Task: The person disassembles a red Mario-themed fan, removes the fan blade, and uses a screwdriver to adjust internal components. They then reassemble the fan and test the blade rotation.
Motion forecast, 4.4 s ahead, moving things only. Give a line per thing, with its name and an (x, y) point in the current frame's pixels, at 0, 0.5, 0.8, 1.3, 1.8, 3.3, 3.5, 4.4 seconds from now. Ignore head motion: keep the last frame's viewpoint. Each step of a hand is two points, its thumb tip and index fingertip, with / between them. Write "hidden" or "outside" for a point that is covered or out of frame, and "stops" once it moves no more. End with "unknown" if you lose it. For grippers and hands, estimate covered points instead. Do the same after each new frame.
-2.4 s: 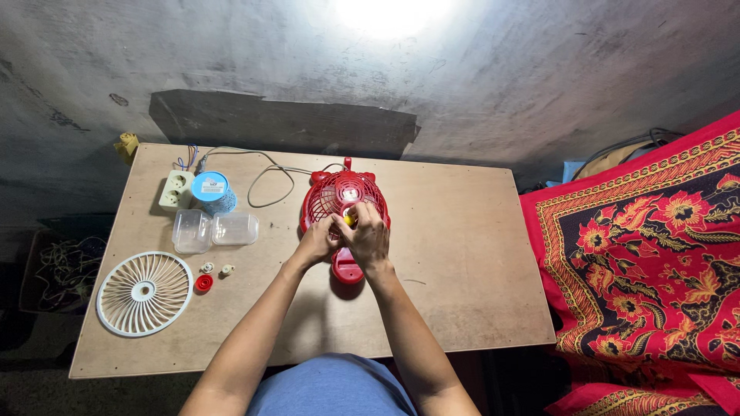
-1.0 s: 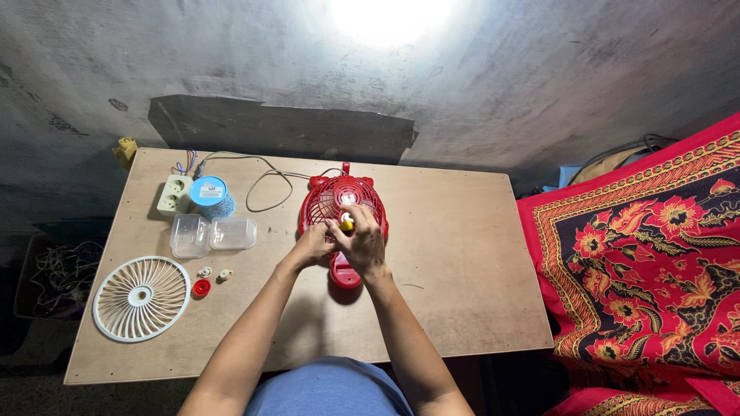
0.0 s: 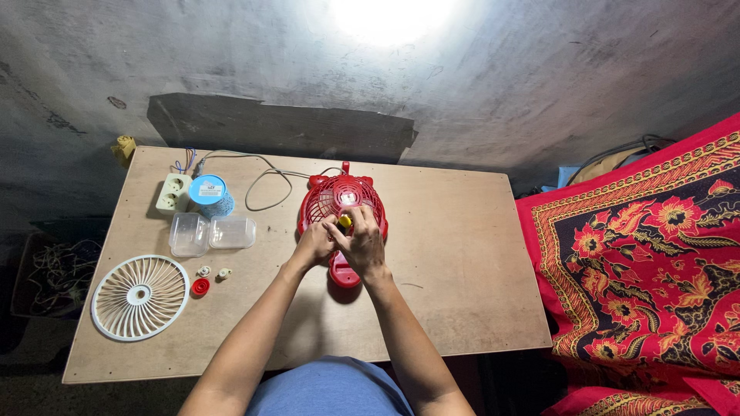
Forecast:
yellow and black screwdriver: (345, 222) (342, 225) (342, 221) (358, 214) (371, 220) (435, 246) (434, 240) (435, 253)
left hand: (340, 234)/(339, 229) (339, 248)/(346, 239) (342, 242)/(340, 231) (343, 247)/(348, 230) (334, 214)/(342, 206) (414, 243)/(415, 214) (400, 224)/(395, 198) (306, 255)/(306, 219)
right hand: (328, 225)/(343, 212) (336, 232)/(332, 214) (333, 223)/(346, 205) (352, 210)/(352, 199) (372, 230)/(383, 209) (426, 259)/(439, 244) (414, 248)/(427, 235) (380, 232)/(383, 230)

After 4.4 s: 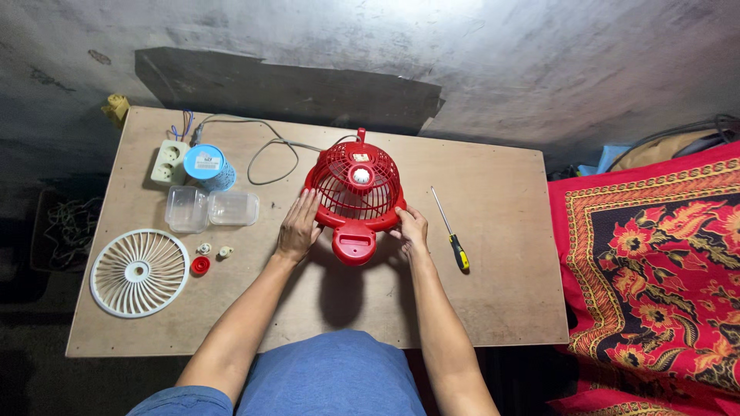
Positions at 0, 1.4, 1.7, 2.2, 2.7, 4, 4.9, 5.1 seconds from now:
red fan body with rear grille and motor: (356, 191) (362, 211) (362, 213) (367, 211) (370, 213) (357, 209) stops
Mario-themed front fan cover: hidden (374, 190) (374, 189) (380, 188) (388, 196) (394, 213) (410, 149) (464, 141)
translucent three-blade fan propeller: hidden (365, 207) (364, 208) (369, 206) (372, 210) (168, 183) stops
left hand: (318, 229)/(318, 192) (341, 163)/(333, 157) (338, 173)/(327, 160) (345, 172)/(334, 155) (346, 177)/(323, 156) (373, 180)/(357, 150) (355, 175)/(343, 148) (362, 177)/(351, 149)
right hand: (398, 207)/(402, 203) (404, 187)/(413, 183) (401, 189)/(415, 183) (403, 192)/(415, 180) (410, 191)/(426, 177) (449, 215)/(468, 202) (428, 189)/(445, 182) (424, 186)/(440, 179)

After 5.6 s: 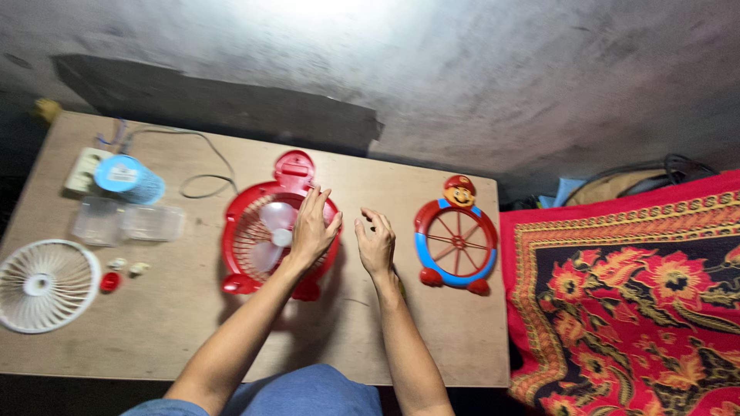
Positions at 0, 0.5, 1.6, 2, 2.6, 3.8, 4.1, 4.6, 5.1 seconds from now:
translucent three-blade fan propeller: (281, 237) (345, 241) (342, 235) (341, 235) (341, 234) (346, 241) (352, 233) (385, 204) (479, 200)
left hand: (338, 216)/(326, 190) (333, 228)/(324, 224) (339, 222)/(335, 236) (337, 220)/(334, 235) (336, 225)/(333, 243) (336, 232)/(334, 246) (340, 238)/(341, 243) (362, 211)/(368, 202) (460, 228)/(450, 198)
right hand: (359, 223)/(364, 210) (342, 239)/(356, 234) (340, 234)/(348, 241) (339, 231)/(354, 242) (342, 235)/(357, 240) (342, 242)/(361, 246) (352, 234)/(360, 240) (396, 232)/(412, 192) (478, 220)/(493, 192)

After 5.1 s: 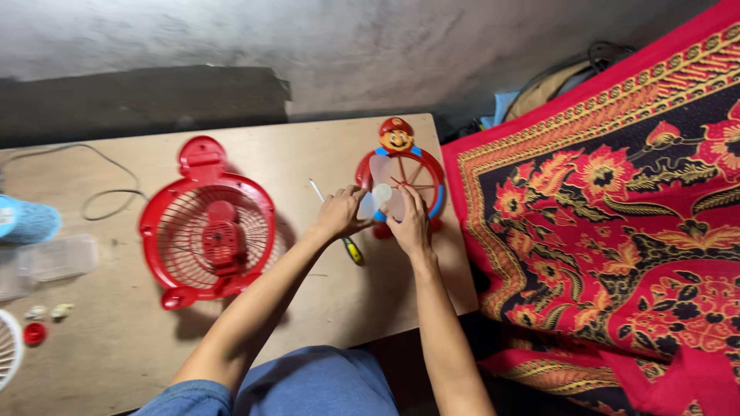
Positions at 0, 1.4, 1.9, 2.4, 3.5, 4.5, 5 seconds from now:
translucent three-blade fan propeller: (383, 194) (427, 209) stops
yellow and black screwdriver: (345, 237) (366, 211) (319, 207) (270, 171) (257, 174) (240, 160) (238, 165)
left hand: (372, 224)/(363, 192) (356, 214)/(352, 185) (296, 183)/(298, 178) (254, 180)/(258, 170) (259, 218)/(269, 200) (279, 217)/(271, 200) (276, 218)/(270, 201)
right hand: (390, 214)/(402, 184) (370, 222)/(369, 208) (320, 216)/(319, 199) (276, 178)/(295, 150) (254, 175)/(264, 160) (252, 177)/(259, 177) (244, 181)/(250, 182)

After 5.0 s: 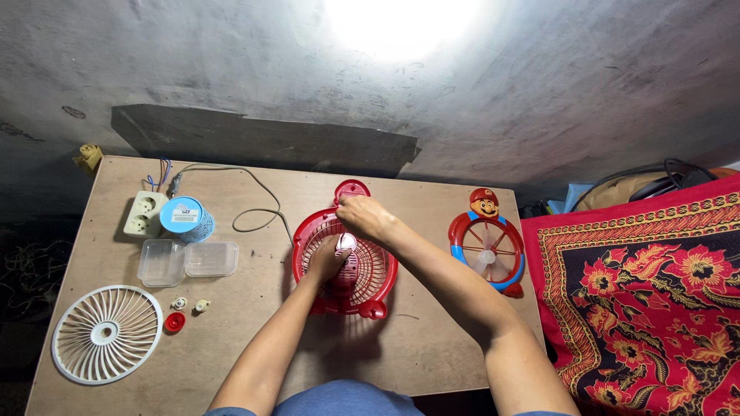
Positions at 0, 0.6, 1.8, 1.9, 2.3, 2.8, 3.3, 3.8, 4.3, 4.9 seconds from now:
left hand: (348, 252)/(342, 236) (343, 236)/(342, 210) (347, 226)/(341, 213) (348, 223)/(342, 209) (346, 227)/(351, 216) (352, 225)/(344, 208) (346, 218)/(341, 211) (337, 223)/(348, 219) (345, 225)/(344, 200) (348, 222)/(343, 206)
right hand: (343, 217)/(346, 218) (343, 213)/(341, 203) (336, 205)/(361, 199) (337, 205)/(361, 203) (345, 214)/(345, 210) (340, 209)/(350, 198) (332, 205)/(358, 194) (349, 217)/(334, 192) (341, 209)/(344, 198) (339, 204)/(353, 200)

